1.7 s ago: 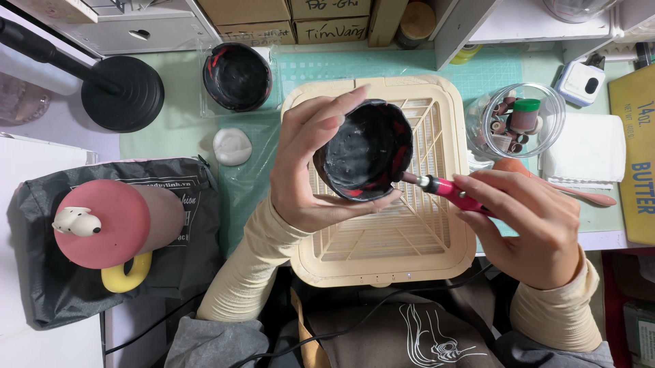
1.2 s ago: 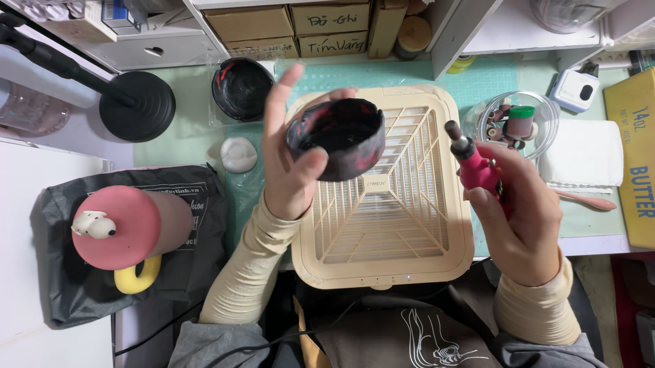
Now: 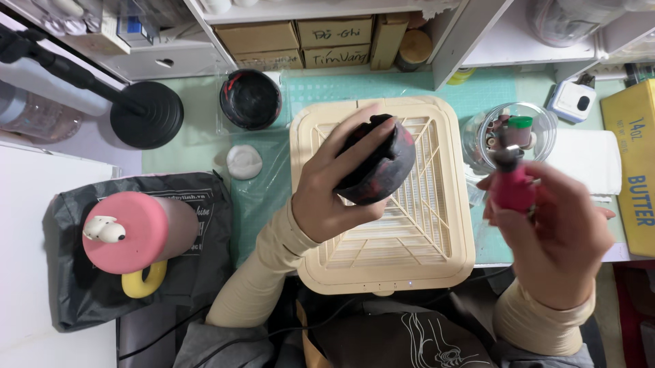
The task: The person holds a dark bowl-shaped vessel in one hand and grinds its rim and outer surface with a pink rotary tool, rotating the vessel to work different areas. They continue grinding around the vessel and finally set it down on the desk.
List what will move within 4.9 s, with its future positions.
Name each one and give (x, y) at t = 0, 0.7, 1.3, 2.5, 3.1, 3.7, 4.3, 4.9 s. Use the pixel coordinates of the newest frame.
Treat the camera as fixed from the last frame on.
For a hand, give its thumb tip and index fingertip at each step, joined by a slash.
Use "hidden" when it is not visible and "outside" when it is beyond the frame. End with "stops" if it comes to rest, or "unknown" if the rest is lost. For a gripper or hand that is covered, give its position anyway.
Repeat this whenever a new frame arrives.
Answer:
black bowl with red marbling: (375, 159) (378, 166) (376, 164) (376, 167) (374, 168) (372, 167) (368, 171) (362, 169)
pink rotary tool: (513, 187) (454, 214) (452, 212) (450, 212) (451, 210) (447, 214) (491, 203) (509, 203)
left hand: (384, 204)/(385, 131) (387, 207)/(392, 139) (387, 209)/(390, 139) (379, 208)/(389, 140) (379, 212)/(393, 139) (379, 211)/(392, 136) (378, 205)/(386, 139) (365, 205)/(378, 139)
right hand: (496, 201)/(514, 162) (443, 225)/(453, 189) (438, 222)/(449, 185) (439, 222)/(447, 188) (439, 222)/(447, 187) (437, 226)/(446, 190) (492, 214)/(489, 169) (505, 253)/(504, 179)

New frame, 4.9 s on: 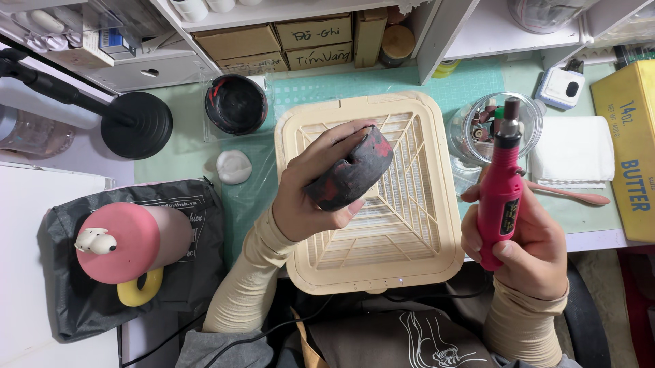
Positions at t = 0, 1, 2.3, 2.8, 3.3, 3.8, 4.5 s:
pink rotary tool: (500, 194) (444, 219) (430, 215) (431, 215) (432, 216) (434, 210) (432, 210)
left hand: (355, 204)/(363, 138) (362, 220)/(380, 156) (360, 205)/(376, 138) stops
right hand: (499, 245)/(496, 171) (432, 232)/(447, 194) (420, 226)/(432, 191) (421, 228)/(431, 192) (420, 226)/(432, 191) stops

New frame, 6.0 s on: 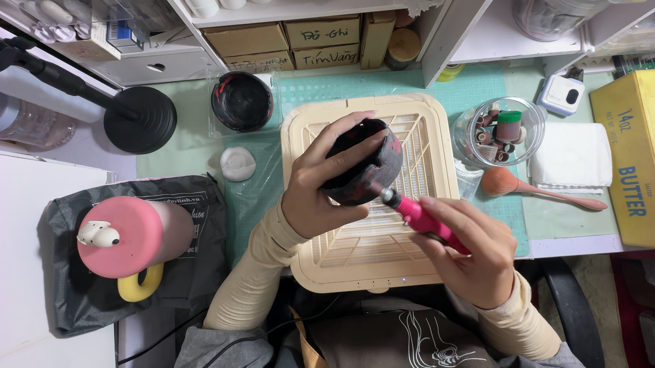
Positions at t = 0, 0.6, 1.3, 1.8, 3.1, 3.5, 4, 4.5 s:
pink rotary tool: (426, 221) (429, 221) (421, 224) (432, 212) (434, 210) (451, 203) (432, 211) (432, 206)
right hand: (414, 233)/(426, 197) (420, 233)/(433, 198) (415, 237)/(426, 204) (422, 225)/(437, 191) (421, 225)/(439, 189) (442, 216)/(457, 181) (425, 223)/(434, 189) (425, 219)/(439, 186)

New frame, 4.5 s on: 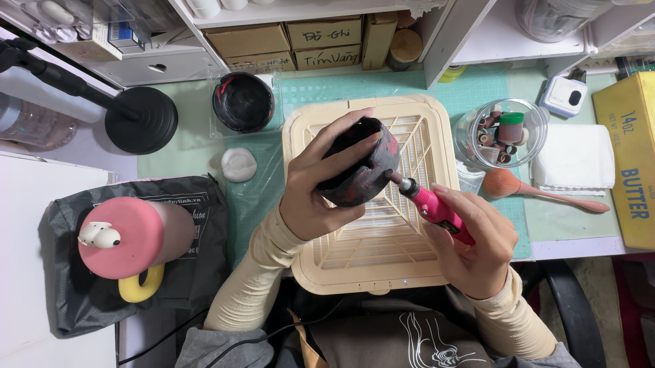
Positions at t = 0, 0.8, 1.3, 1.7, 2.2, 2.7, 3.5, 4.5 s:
black bowl with red marbling: (358, 162) (360, 155) (380, 127) (375, 136) stops
pink rotary tool: (434, 208) (423, 211) (454, 170) (456, 183) (440, 186) (437, 189) (440, 183) (426, 193)
left hand: (365, 204)/(379, 138) (370, 200)/(375, 128) (385, 164)/(397, 98) (383, 168)/(379, 106) (383, 168)/(379, 107) (383, 172)/(380, 108) (380, 173)/(375, 109) (380, 182)/(374, 112)
right hand: (427, 220)/(440, 188) (420, 223)/(430, 191) (443, 181)/(460, 148) (443, 185)/(462, 158) (432, 191)/(445, 165) (426, 194)/(439, 166) (431, 189)/(446, 159) (417, 204)/(433, 175)

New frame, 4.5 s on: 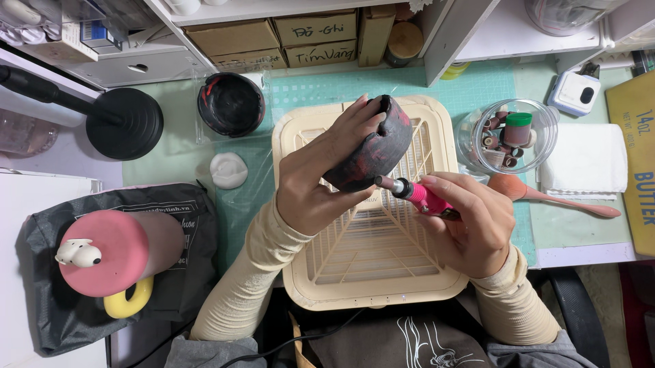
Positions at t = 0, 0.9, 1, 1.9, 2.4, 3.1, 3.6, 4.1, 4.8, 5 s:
pink rotary tool: (427, 198) (450, 179) (461, 185) (438, 191) (432, 191) (418, 196) (419, 194) (419, 194) (413, 196) (421, 191)
right hand: (417, 209)/(434, 180) (436, 189)/(458, 159) (446, 186)/(469, 158) (424, 197)/(443, 168) (416, 199)/(437, 166) (410, 209)/(424, 176) (413, 207)/(423, 174) (414, 207)/(424, 175) (408, 211)/(419, 178) (412, 205)/(429, 170)

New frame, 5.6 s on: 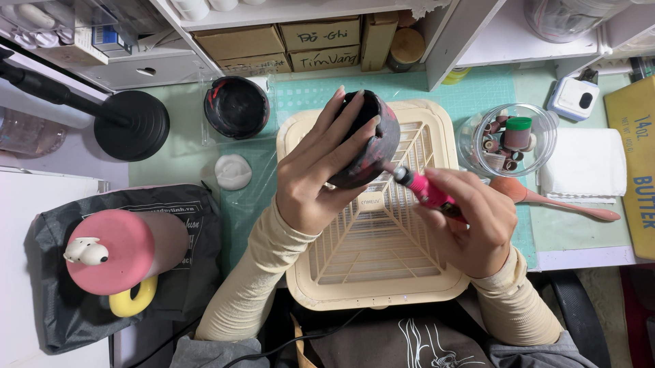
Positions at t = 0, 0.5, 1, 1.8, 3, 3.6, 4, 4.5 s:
black bowl with red marbling: (361, 139) (362, 139) (362, 141) (362, 141) (368, 144) (412, 120) (403, 122) (411, 110)
pink rotary tool: (432, 192) (434, 192) (435, 188) (424, 192) (425, 194) (469, 182) stops
left hand: (380, 171)/(373, 117) (378, 172)/(371, 119) (375, 177)/(371, 120) (376, 184)/(368, 116) (379, 183)/(375, 116) (423, 162)/(429, 93) (411, 157)/(408, 98) (412, 153)/(408, 92)
right hand: (414, 203)/(432, 168) (416, 200)/(433, 167) (419, 197)/(437, 164) (411, 204)/(430, 171) (415, 205)/(432, 173) (450, 184)/(482, 159) (448, 181)/(472, 159) (448, 183)/(475, 156)

